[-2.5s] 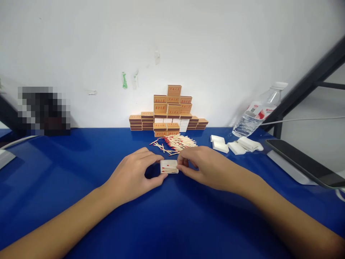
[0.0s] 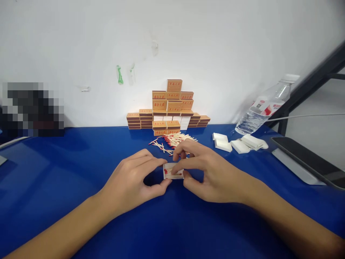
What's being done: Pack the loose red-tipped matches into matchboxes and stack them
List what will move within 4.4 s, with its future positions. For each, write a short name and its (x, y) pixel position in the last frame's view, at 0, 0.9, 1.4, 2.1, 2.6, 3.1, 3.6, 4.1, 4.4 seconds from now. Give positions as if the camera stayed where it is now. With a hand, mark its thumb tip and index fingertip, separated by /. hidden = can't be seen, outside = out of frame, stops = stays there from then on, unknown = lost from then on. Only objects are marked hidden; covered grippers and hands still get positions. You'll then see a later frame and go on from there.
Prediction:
left hand: (167, 175)/(171, 164) (167, 175)/(169, 165) (167, 176)/(168, 167) (166, 173)/(166, 162) (167, 174)/(167, 164) (167, 175)/(166, 165) (168, 179)/(168, 169) (168, 179)/(168, 169) (169, 182)/(168, 172)
right hand: (186, 174)/(174, 180) (178, 179)/(176, 176) (175, 181)/(176, 179) (173, 161)/(175, 163) (171, 164)/(169, 166) (174, 169)/(172, 170) (175, 171)/(171, 176) (176, 167)/(171, 172) (190, 157)/(190, 157)

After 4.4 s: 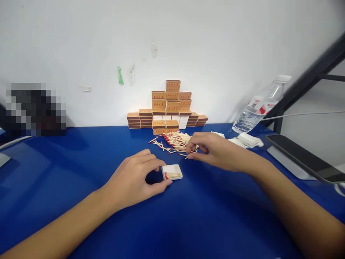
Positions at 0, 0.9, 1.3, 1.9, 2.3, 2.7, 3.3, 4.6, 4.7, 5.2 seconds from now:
white matchbox tray: (172, 173) (170, 168) (169, 163) (170, 170) (175, 177) (172, 172) (170, 171) stops
red-tipped match: (183, 155) (176, 153) (169, 164) hidden hidden hidden hidden hidden hidden hidden
red-tipped match: hidden hidden hidden hidden hidden hidden (173, 151) (172, 162) (169, 167) hidden
left hand: (168, 178)/(167, 169) (166, 175)/(164, 167) (166, 169)/(162, 162) (167, 176)/(165, 167) (170, 183)/(168, 173) (168, 179)/(166, 169) (167, 177)/(164, 168) stops
right hand: (188, 154)/(188, 154) (176, 153)/(175, 151) (173, 159)/(174, 160) (177, 157)/(180, 160) (176, 152)/(174, 150) (175, 152)/(177, 156) (178, 155)/(179, 159) (178, 158)/(181, 163) (176, 163)/(179, 168) (175, 165)/(176, 167)

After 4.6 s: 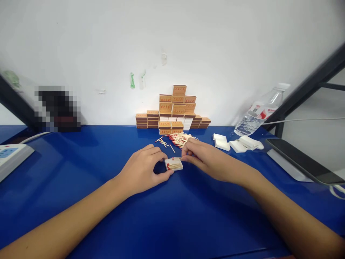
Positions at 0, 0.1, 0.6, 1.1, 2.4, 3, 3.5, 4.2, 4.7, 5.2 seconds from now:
white matchbox tray: (174, 164) (174, 165) (175, 166) (175, 166) (178, 171) (174, 167) (179, 176) (180, 181) (181, 182) (179, 179)
red-tipped match: (172, 149) (172, 149) (172, 149) (172, 149) (166, 143) (176, 152) hidden hidden hidden hidden
red-tipped match: hidden hidden hidden hidden hidden (152, 138) (152, 138) (148, 139) (151, 139) (158, 144)
left hand: (172, 170)/(168, 164) (172, 170)/(168, 163) (172, 172)/(169, 164) (173, 172)/(169, 164) (174, 178)/(171, 169) (172, 174)/(167, 168) (175, 183)/(172, 173) (177, 189)/(172, 178) (178, 190)/(169, 180) (177, 187)/(170, 177)
right hand: (183, 155)/(186, 161) (181, 160)/(184, 165) (180, 162)/(181, 164) (180, 161)/(181, 165) (168, 144)/(174, 148) (176, 152)/(182, 157) (167, 143)/(170, 147) (152, 137)/(154, 140) (158, 136)/(155, 138) (162, 142)/(162, 141)

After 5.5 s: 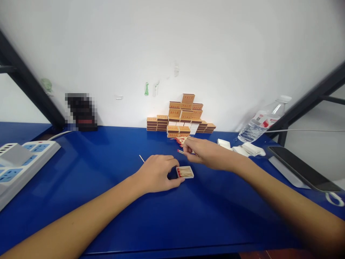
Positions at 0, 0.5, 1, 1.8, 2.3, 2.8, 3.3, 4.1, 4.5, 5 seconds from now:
white matchbox tray: (185, 173) (184, 171) (183, 169) (150, 130) (182, 164) (183, 167) stops
red-tipped match: (142, 158) (142, 158) (142, 158) (146, 160) (181, 160) hidden hidden hidden hidden hidden
left hand: (182, 180)/(176, 173) (182, 178)/(177, 171) (181, 175)/(176, 169) (149, 135)/(144, 130) (179, 167)/(175, 161) (179, 173)/(177, 165) stops
right hand: (184, 155)/(186, 156) (190, 169)/(191, 170) (185, 168)/(189, 170) (148, 159)/(147, 160) (185, 156)/(185, 159) (205, 153)/(206, 154) (200, 155)/(202, 156) (193, 156)/(196, 160) (189, 168)/(189, 169) (188, 166)/(190, 169)

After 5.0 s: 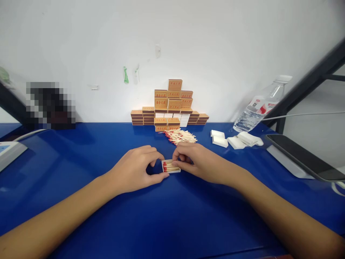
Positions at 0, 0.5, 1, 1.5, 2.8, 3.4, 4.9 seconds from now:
white matchbox tray: (171, 167) (172, 162) (170, 161) (169, 163) (169, 163) (169, 164) (171, 159)
left hand: (166, 174)/(163, 166) (167, 171)/(165, 162) (166, 170)/(164, 162) (166, 169)/(163, 161) (165, 171)/(163, 162) (165, 171)/(163, 162) (166, 166)/(165, 157)
right hand: (175, 163)/(177, 166) (197, 143)/(198, 145) (204, 155)/(210, 156) (200, 150)/(202, 151) (199, 146)/(200, 144) (189, 148)/(192, 151) (199, 149)/(200, 151)

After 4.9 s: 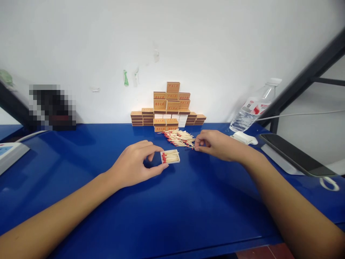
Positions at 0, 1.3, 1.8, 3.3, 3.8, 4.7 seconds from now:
white matchbox tray: (170, 157) (170, 164) stops
left hand: (165, 164)/(164, 155) (166, 171)/(164, 162) (165, 167)/(163, 160) stops
right hand: (196, 148)/(198, 149) (174, 161)/(175, 163) (198, 143)/(193, 144) (195, 151)/(197, 152) (188, 153)/(191, 155) (195, 146)/(200, 148)

